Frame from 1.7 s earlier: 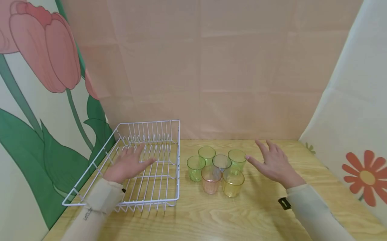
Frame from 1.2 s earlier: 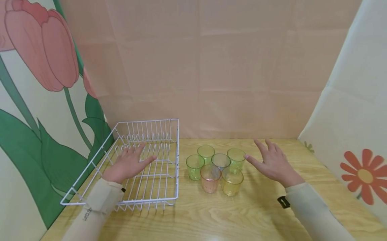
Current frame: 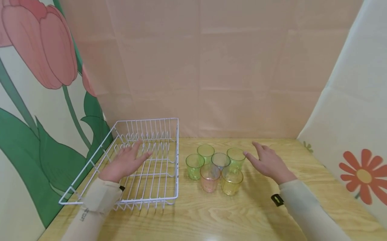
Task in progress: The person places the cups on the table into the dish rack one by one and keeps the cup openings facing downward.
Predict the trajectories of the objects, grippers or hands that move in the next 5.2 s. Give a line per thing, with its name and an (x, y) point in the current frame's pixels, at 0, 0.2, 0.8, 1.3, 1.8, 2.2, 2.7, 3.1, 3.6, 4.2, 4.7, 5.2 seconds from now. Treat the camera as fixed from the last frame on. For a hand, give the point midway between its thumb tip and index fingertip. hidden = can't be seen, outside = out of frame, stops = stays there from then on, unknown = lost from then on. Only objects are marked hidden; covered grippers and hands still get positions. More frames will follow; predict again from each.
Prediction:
green transparent cup: (235, 159) (235, 159) (235, 159) (238, 153) (229, 142) (214, 154) (208, 161) (208, 165) (209, 170) (206, 171) (203, 169) (202, 169)
left hand: (156, 145) (164, 144) (176, 147) (187, 146) (194, 150) (202, 150) (210, 155) (210, 158) (214, 162) (210, 157) (209, 159) (210, 162)
right hand: (259, 147) (258, 148) (256, 155) (256, 151) (248, 141) (234, 152) (227, 157) (224, 156) (225, 155) (220, 160) (218, 162) (216, 165)

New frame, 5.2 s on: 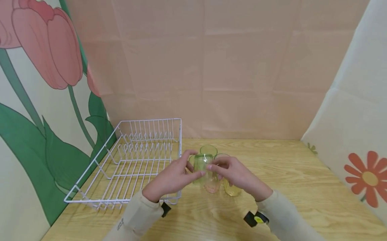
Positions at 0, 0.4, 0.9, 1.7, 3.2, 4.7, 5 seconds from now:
green transparent cup: (204, 169) (204, 172) (198, 175) (176, 169) (125, 158) stops
left hand: (212, 162) (211, 162) (212, 170) (187, 165) (132, 156) (127, 151) (131, 148)
right hand: (217, 165) (216, 170) (212, 178) (213, 178) (221, 176) (246, 168) (248, 173)

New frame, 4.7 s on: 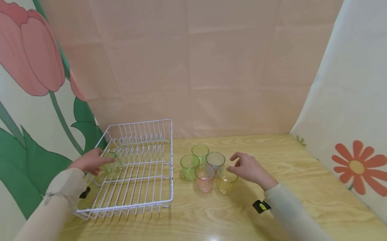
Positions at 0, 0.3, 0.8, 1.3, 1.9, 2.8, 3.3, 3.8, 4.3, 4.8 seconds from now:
yellow transparent cup: (227, 180) (227, 180) (226, 180) (229, 175) (208, 170) (203, 173) (202, 177) (200, 176) stops
left hand: (117, 156) (121, 153) (150, 157) (160, 156) (195, 162) (205, 166) (207, 171) (205, 166) stops
right hand: (239, 166) (241, 171) (242, 172) (244, 166) (227, 165) (218, 160) (217, 161) (214, 163) stops

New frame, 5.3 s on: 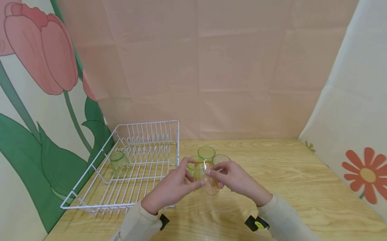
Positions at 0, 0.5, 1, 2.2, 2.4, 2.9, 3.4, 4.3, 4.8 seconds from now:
yellow transparent cup: (205, 177) (206, 177) (204, 179) (199, 178) (195, 173) (170, 157) (147, 151) (140, 158) (138, 160)
left hand: (212, 171) (210, 168) (210, 169) (210, 172) (204, 167) (178, 151) (155, 147) (148, 156) (145, 158)
right hand: (217, 172) (217, 173) (216, 176) (213, 178) (215, 177) (218, 176) (218, 178) (218, 179) (217, 181)

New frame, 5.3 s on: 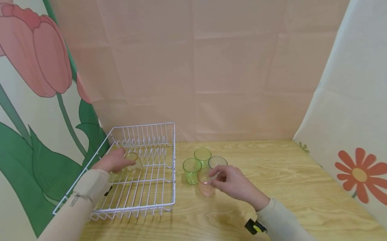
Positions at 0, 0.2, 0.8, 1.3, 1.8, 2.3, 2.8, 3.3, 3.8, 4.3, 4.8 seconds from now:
blue-gray transparent cup: (218, 164) (218, 164) (218, 164) (218, 164) (217, 168) (219, 167) (220, 161) (216, 158) (207, 171) (203, 175) (203, 175)
left hand: (141, 158) (145, 159) (164, 175) (172, 187) (182, 190) (186, 189) (190, 186) (194, 179) (201, 171) (205, 168) (206, 171)
right hand: (219, 180) (222, 178) (230, 172) (233, 167) (233, 166) (236, 165) (236, 159) (233, 157) (225, 165) (220, 169) (220, 166)

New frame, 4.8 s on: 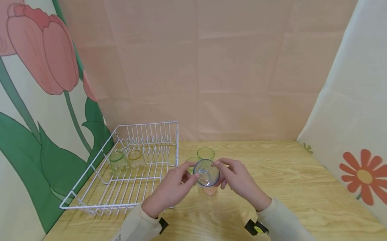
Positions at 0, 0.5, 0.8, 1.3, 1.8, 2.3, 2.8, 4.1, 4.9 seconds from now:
blue-gray transparent cup: (206, 173) (208, 179) (208, 181) (205, 182) (204, 180) (205, 180) (206, 180) (203, 186) (200, 188)
left hand: (209, 169) (212, 177) (213, 178) (209, 170) (209, 170) (212, 172) (213, 175) (213, 178) (212, 180)
right hand: (223, 165) (224, 165) (222, 167) (220, 169) (220, 171) (221, 168) (219, 173) (215, 181) (214, 184)

